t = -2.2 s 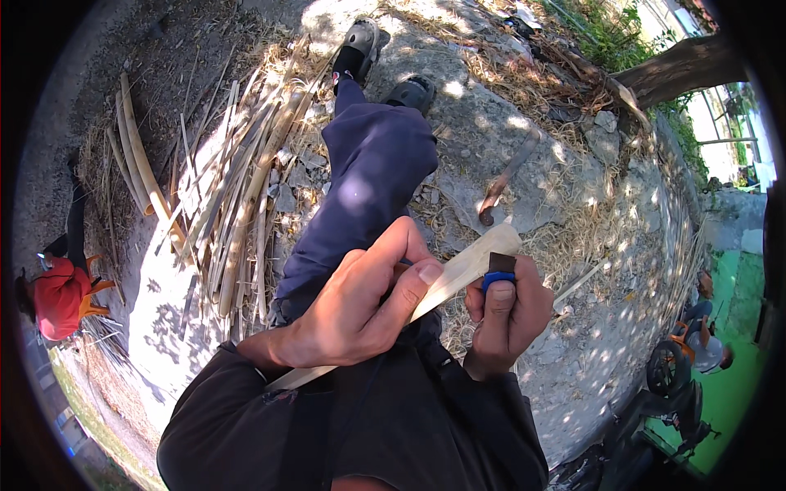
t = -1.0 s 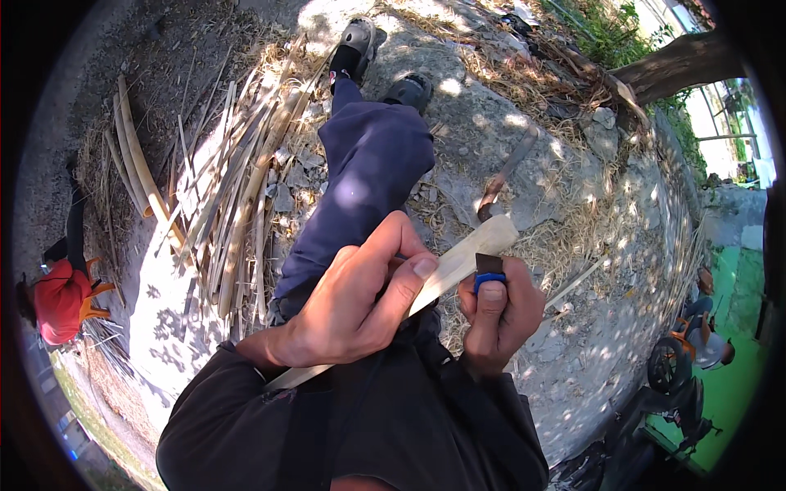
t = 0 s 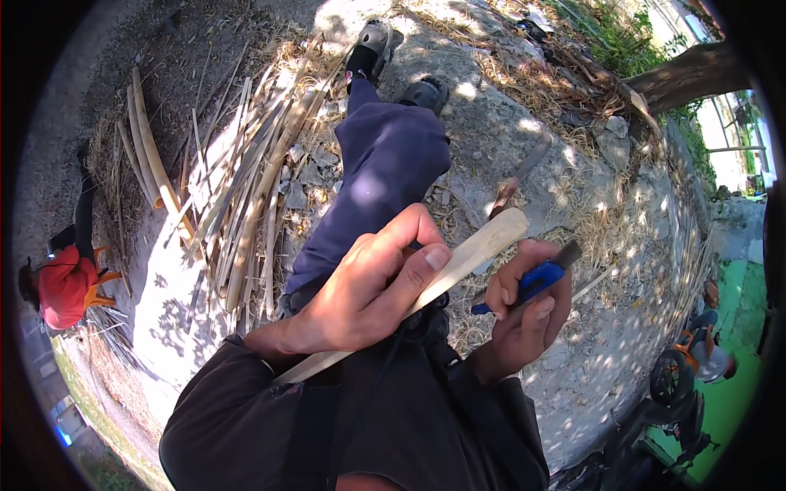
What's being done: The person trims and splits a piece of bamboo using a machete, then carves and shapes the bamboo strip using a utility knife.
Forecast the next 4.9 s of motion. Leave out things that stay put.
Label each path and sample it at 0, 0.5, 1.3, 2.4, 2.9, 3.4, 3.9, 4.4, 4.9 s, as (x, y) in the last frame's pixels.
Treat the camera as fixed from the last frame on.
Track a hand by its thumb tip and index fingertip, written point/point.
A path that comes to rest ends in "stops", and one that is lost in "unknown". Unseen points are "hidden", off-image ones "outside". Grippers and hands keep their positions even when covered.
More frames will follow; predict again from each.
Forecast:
pale flat bamboo strip: (426, 292) (422, 300) (424, 265) (431, 269) (426, 267) (432, 265) (434, 257) (426, 262) (432, 257)
blue utility knife: (532, 282) (529, 257) (533, 259) (455, 284) (484, 277) (443, 294) (449, 282) (520, 225) (550, 198)
left hand: (440, 251)/(433, 257) (423, 258)/(432, 279) (401, 310)/(395, 297) (403, 317)/(394, 300) (401, 317)/(392, 304) (400, 319)/(395, 298) (400, 316)/(389, 301) (397, 320)/(387, 304) (396, 318)/(386, 307)
right hand: (561, 305)/(524, 243) (547, 232)/(512, 210) (562, 274)/(504, 222) (421, 294)/(444, 261) (459, 282)/(477, 250) (413, 305)/(433, 269) (421, 289)/(441, 249) (502, 222)/(520, 202) (540, 195)/(544, 186)

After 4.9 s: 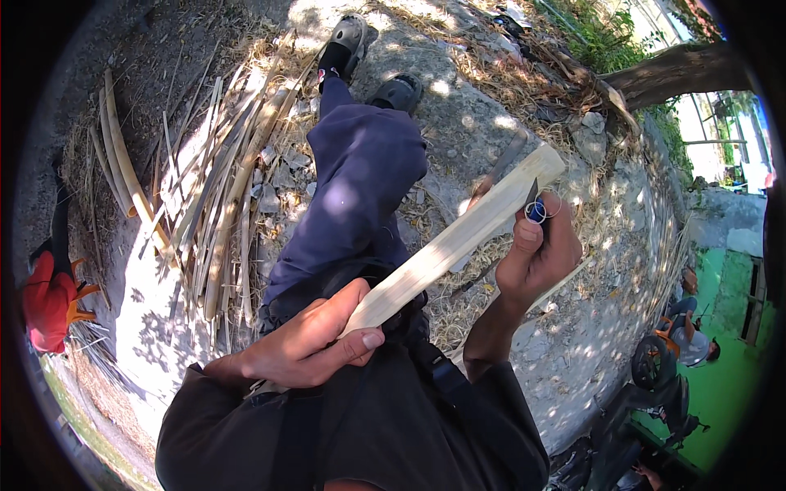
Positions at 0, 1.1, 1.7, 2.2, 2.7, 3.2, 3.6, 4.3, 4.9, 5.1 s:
pale flat bamboo strip: (415, 275) (422, 266) (423, 267) (425, 272) (427, 266) (408, 261) (422, 264) (426, 260) (417, 263) (417, 262)
blue utility knife: (534, 214) (538, 207) (534, 209) (527, 224) (535, 214) (508, 204) (532, 217) (529, 202) (505, 209) (503, 210)
left hand: (383, 339)/(371, 327) (382, 328)/(371, 330) (382, 328)/(373, 329) (389, 330)/(379, 328) (388, 333)/(375, 326) (385, 320)/(376, 309) (391, 326)/(381, 318) (386, 324)/(390, 320) (391, 320)/(397, 309) (390, 320)/(393, 309)
right hand: (525, 213)/(528, 200) (558, 195)/(522, 193) (548, 199)/(522, 195) (546, 210)/(504, 220) (550, 204)/(523, 205) (516, 194)/(497, 202) (560, 210)/(511, 211) (536, 193)/(514, 181) (526, 196)/(493, 203) (525, 195)/(492, 203)

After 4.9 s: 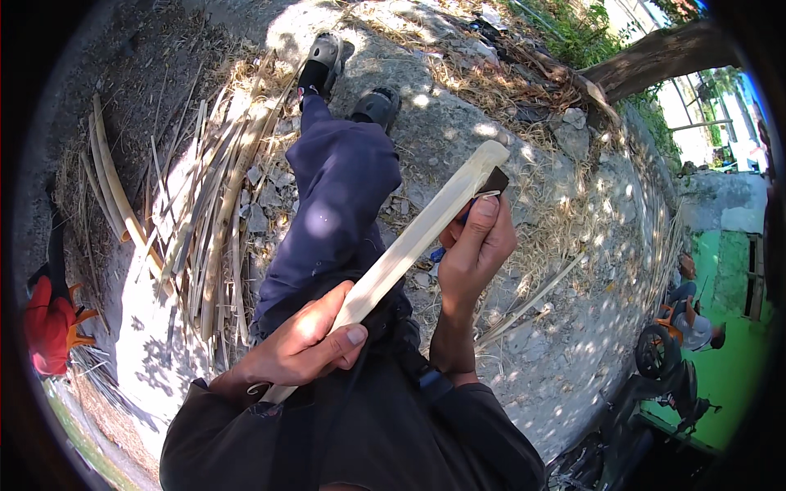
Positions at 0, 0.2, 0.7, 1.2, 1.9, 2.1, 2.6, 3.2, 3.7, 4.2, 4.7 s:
pale flat bamboo strip: (388, 270) (388, 269) (378, 264) (380, 262) (379, 259) (375, 259) (391, 261) (383, 259) (391, 261) (386, 258) (397, 260)
blue utility knife: (470, 210) (469, 210) (483, 185) (482, 182) (477, 181) (471, 179) (494, 184) (476, 194) (492, 187) (477, 197) (503, 205)
left hand: (365, 327)/(373, 316) (364, 327)/(370, 316) (360, 321)/(365, 313) (363, 321)/(369, 304) (362, 316)/(364, 304) (361, 315)/(361, 304) (369, 318)/(368, 314) (368, 314)/(366, 303) (372, 322)/(367, 307) (367, 316)/(360, 306) (367, 333)/(355, 318)
right hand: (489, 194)/(460, 204) (489, 194)/(459, 205) (479, 180)/(475, 176) (479, 177)/(469, 176) (471, 177)/(467, 177) (472, 174)/(458, 190) (490, 178)/(475, 176) (475, 175)/(455, 191) (490, 183)/(476, 179) (491, 177)/(463, 210) (515, 209)/(486, 183)

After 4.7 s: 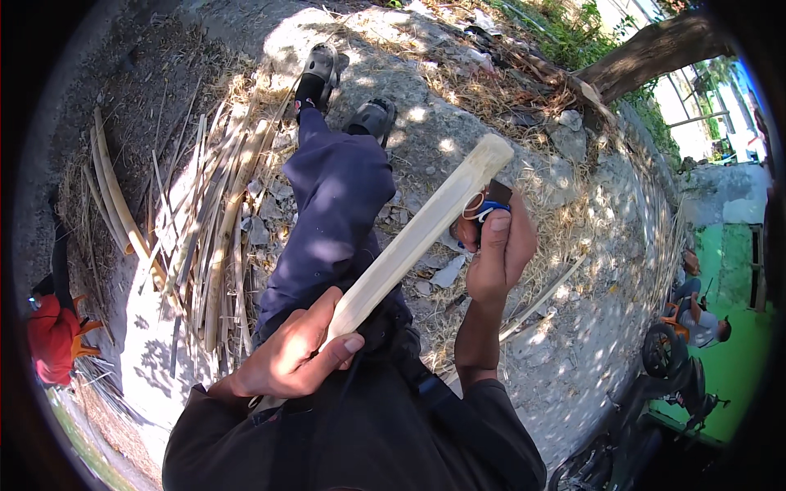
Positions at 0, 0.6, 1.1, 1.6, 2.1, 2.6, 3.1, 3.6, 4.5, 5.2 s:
pale flat bamboo strip: (388, 269) (391, 270) (384, 266) (386, 267) (389, 268) (381, 266) (398, 275) (405, 282) (380, 273) (375, 272)
blue utility knife: (490, 211) (497, 201) (476, 199) (485, 195) (489, 193) (473, 195) (501, 203) (516, 206) (411, 305) (398, 300)
left hand: (360, 340)/(350, 326) (360, 343)/(348, 325) (362, 337)/(349, 316) (361, 336)/(354, 323) (364, 335)/(362, 318) (362, 332)/(361, 313) (373, 340)/(366, 330) (369, 344)/(372, 345) (356, 315)/(390, 293) (356, 321)/(374, 312)
right hand: (500, 214)/(473, 190) (498, 198)/(484, 188) (483, 192)/(457, 203) (493, 191)/(467, 190) (481, 189)/(468, 184) (481, 183)/(452, 210) (492, 198)/(482, 190) (516, 204)/(486, 196) (414, 327)/(395, 281) (371, 317)/(385, 272)

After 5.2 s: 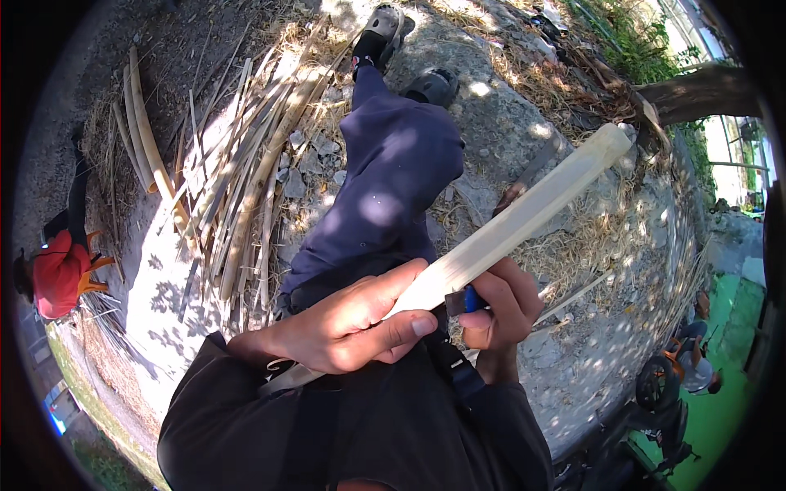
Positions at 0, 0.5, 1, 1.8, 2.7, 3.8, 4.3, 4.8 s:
pale flat bamboo strip: (457, 266) (464, 260) (467, 253) (460, 269) (469, 267) (474, 259) (484, 255) (473, 250)
blue utility knife: (472, 300) (480, 291) (498, 277) (483, 305) (502, 282) (511, 289) (614, 208) (595, 197)
left hand: (432, 319)/(444, 308) (434, 321)/(449, 306) (428, 324)/(455, 294) (434, 329)/(441, 307) (439, 333)/(455, 306) (426, 310)/(443, 321) (433, 327)/(436, 332) (428, 320)/(461, 274)
right hand: (441, 313)/(461, 266) (458, 297)/(480, 253) (462, 281)/(493, 239) (448, 316)/(471, 270) (467, 288)/(493, 244) (496, 302)/(497, 248) (631, 207)/(598, 182) (603, 193)/(586, 180)

